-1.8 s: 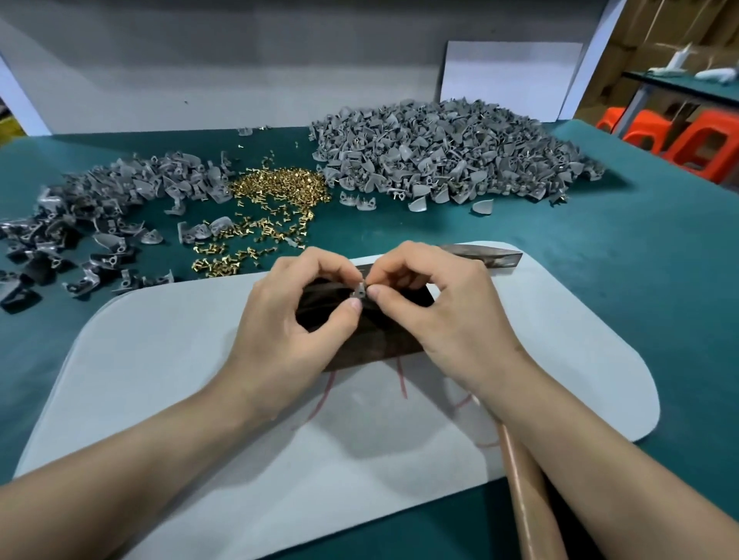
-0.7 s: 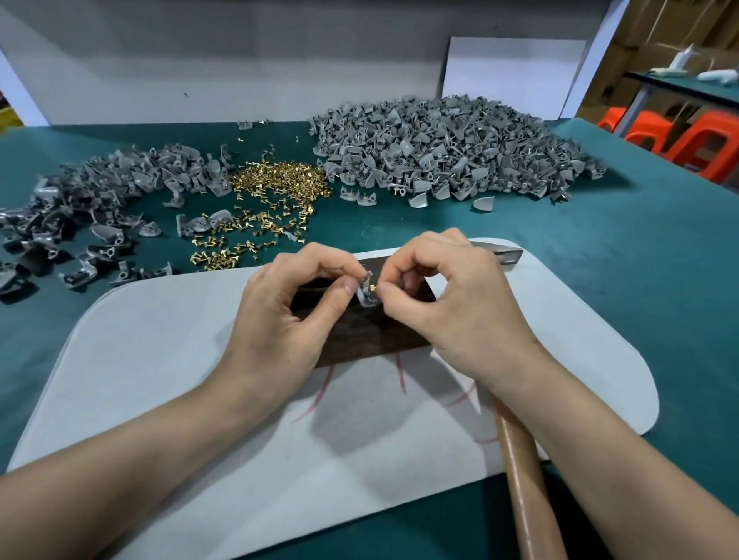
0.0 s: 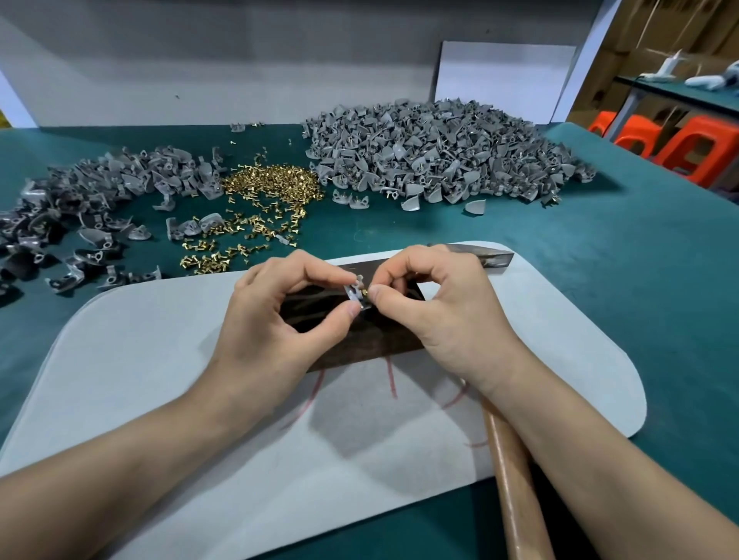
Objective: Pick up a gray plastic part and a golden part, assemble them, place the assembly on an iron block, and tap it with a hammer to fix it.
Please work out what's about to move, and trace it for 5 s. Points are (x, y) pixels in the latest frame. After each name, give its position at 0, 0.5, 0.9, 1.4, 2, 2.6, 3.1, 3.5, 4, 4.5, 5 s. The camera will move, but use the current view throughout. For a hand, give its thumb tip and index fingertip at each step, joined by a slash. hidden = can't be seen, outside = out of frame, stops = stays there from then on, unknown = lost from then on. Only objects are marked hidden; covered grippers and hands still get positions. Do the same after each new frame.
hammer with wooden handle: (497, 420) (497, 420) (497, 420) (497, 420) (497, 420) (497, 420) (497, 420) (497, 420) (500, 388) (597, 456) (533, 519)
left hand: (364, 302)/(358, 279) (365, 303)/(359, 274) (366, 301)/(360, 274) (366, 301)/(357, 281) (367, 300)/(359, 282) (366, 300)/(358, 282) (366, 305)/(354, 281) (366, 305)/(349, 281) (341, 297)/(346, 280) (340, 295)/(342, 290) (343, 295)/(342, 289)
right hand: (366, 291)/(372, 298) (366, 292)/(372, 300) (365, 293)/(372, 300) (364, 291)/(372, 301) (367, 293)/(376, 303) (366, 294)/(374, 302) (390, 271)/(372, 289) (419, 250)/(411, 252) (453, 295)/(483, 297) (438, 235)/(440, 266) (387, 277)/(410, 307)

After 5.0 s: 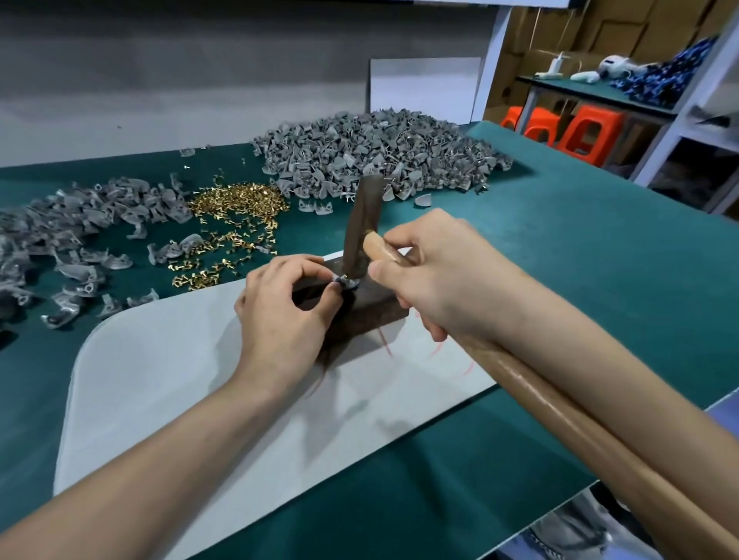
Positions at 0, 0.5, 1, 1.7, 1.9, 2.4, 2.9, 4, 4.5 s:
hammer with wooden handle: (502, 366) (508, 346) (513, 356) (497, 380) (488, 381) (491, 334) (473, 312) (442, 335) (442, 335)
left hand: (335, 283)/(335, 278) (335, 281)/(337, 283) (334, 282)/(339, 283) (334, 282)/(337, 282) (335, 280)/(335, 285) (331, 282)/(333, 283) (330, 285)/(337, 288) (230, 228)/(237, 226) (187, 211)/(197, 201)
right hand: (374, 259)/(397, 277) (379, 225)/(407, 256) (383, 232)/(407, 263) (366, 254)/(395, 274) (357, 253)/(375, 274) (359, 229)/(379, 254) (415, 234)/(417, 243) (410, 236)/(410, 241) (409, 237)/(410, 243)

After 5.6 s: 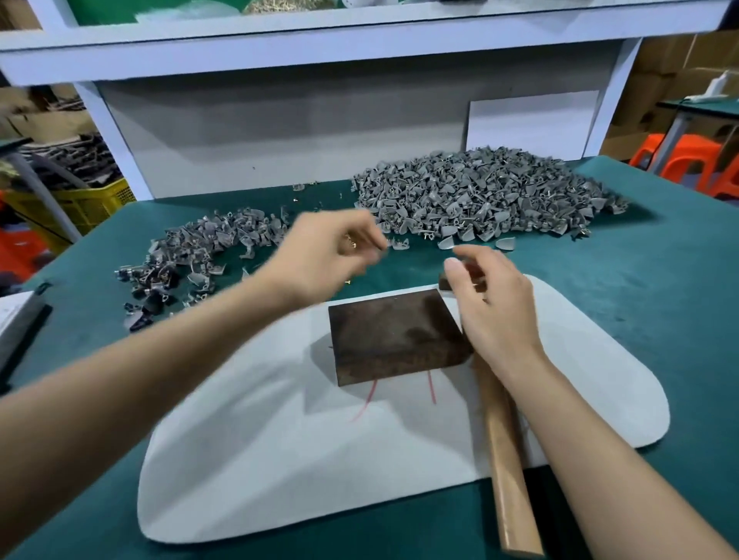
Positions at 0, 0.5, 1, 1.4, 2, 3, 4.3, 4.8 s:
small gray plastic part: hidden (412, 302) (399, 314) (401, 322) (396, 321) (403, 307) stops
tiny golden pin: hidden hidden hidden (412, 280) (400, 318) (408, 311) (412, 305) (412, 306)
left hand: (373, 257)/(382, 252) (406, 305)/(421, 299) (397, 272)/(393, 254) (409, 278)/(402, 251) (397, 336)/(402, 317) (399, 316)/(405, 300) (401, 311)/(413, 292) (399, 313)/(411, 296)
right hand: (451, 258)/(449, 248) (410, 308)/(409, 284) (388, 312)/(410, 327) (418, 281)/(413, 275) (405, 314)/(403, 314) (408, 310)/(409, 312) stops

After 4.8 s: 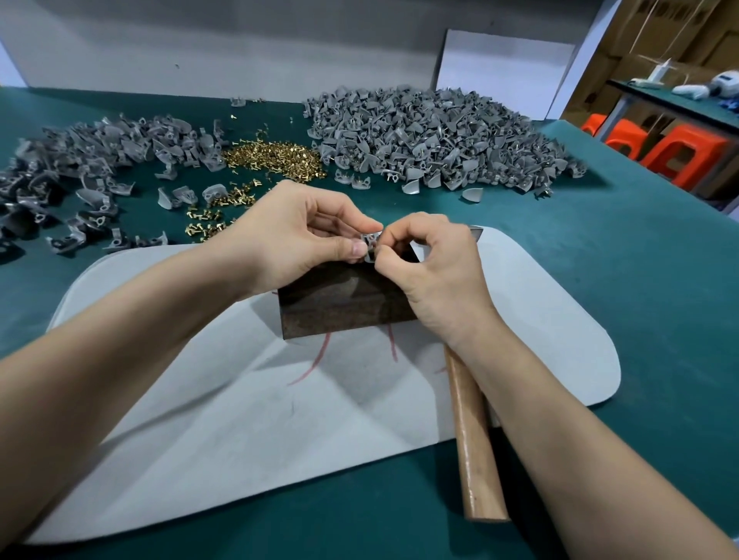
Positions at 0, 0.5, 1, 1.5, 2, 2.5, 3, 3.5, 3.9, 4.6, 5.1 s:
hammer with wooden handle: (460, 365) (460, 365) (460, 365) (463, 344) (524, 339) (532, 332) (538, 359) (522, 388) (527, 384) (516, 307) (473, 333)
left hand: (361, 256)/(378, 236) (363, 256)/(375, 233) (365, 254)/(376, 232) (364, 249)/(369, 235) (361, 245)/(360, 239) (362, 246)/(358, 244) (361, 246)/(354, 250) (363, 247)/(357, 249) (360, 246)/(356, 246) (362, 246)/(358, 249) (355, 240)/(359, 250)
right hand: (372, 251)/(374, 252) (383, 240)/(378, 253) (396, 233)/(380, 244) (431, 260)/(452, 274) (462, 246)/(475, 237) (414, 191)/(421, 234) (431, 160)/(454, 223) (404, 189)/(428, 231) (410, 166)/(425, 215) (476, 133)/(469, 180) (447, 233)/(445, 258)

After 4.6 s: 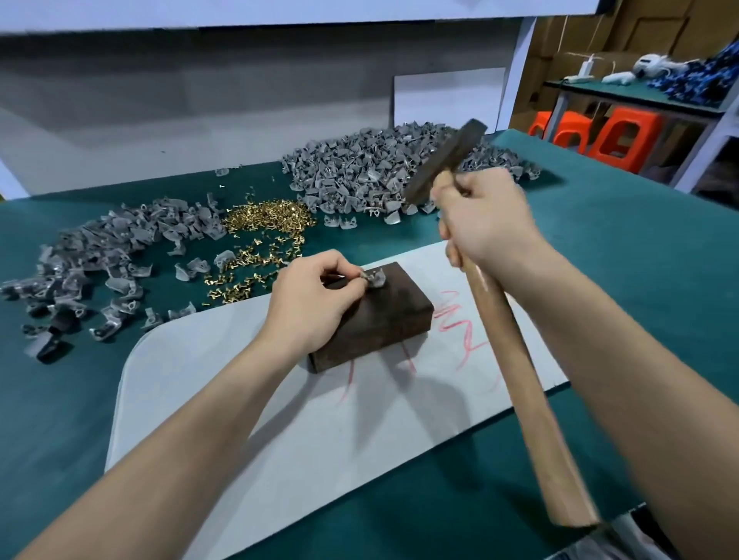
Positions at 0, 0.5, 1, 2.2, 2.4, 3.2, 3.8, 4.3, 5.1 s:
hammer with wooden handle: (493, 309) (473, 333) (478, 333) (467, 344) stops
small gray plastic part: (374, 278) (373, 274) (368, 213) hidden hidden hidden hidden hidden hidden
left hand: (365, 280)/(363, 283) (358, 276)/(364, 284) (367, 207)/(370, 218) (209, 257)/(208, 267) (210, 274)/(211, 284) (368, 264)/(380, 262) (369, 275)/(382, 275) (353, 258)/(368, 242) (367, 267)/(374, 259)
right hand: (439, 174)/(442, 212) (433, 253)/(436, 274) (429, 257)/(443, 268) (430, 257)/(441, 270) (431, 258)/(442, 271) (380, 259)/(369, 238) (375, 272)/(377, 266) (379, 272)/(382, 270) (374, 266)/(383, 267)

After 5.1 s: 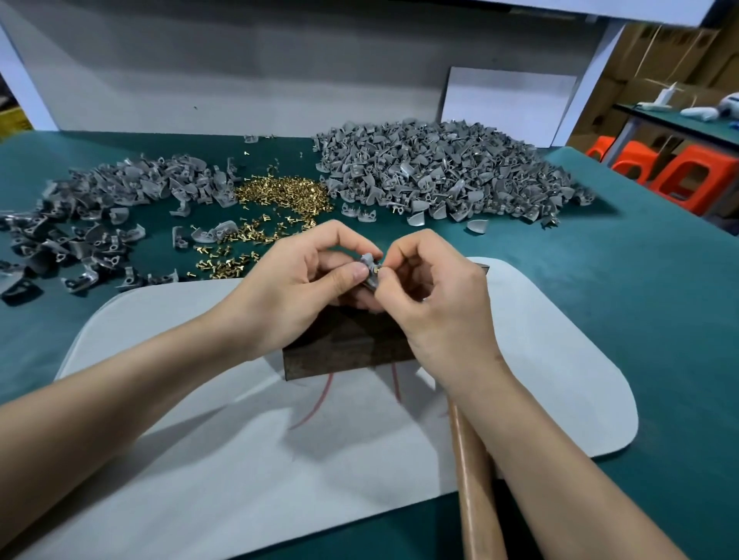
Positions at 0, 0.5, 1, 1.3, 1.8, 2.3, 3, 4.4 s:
left hand: (367, 270)/(377, 261) (378, 267)/(381, 277) (366, 277)/(390, 254) (363, 277)/(390, 250) (364, 284)/(389, 255) (363, 289)/(384, 263) (368, 299)/(388, 266) (363, 290)/(384, 259)
right hand: (377, 270)/(386, 273) (373, 274)/(379, 281) (379, 268)/(386, 272) (377, 270)/(387, 276) (376, 270)/(383, 275) (374, 272)/(380, 279) (373, 284)/(382, 292) (376, 272)/(381, 279)

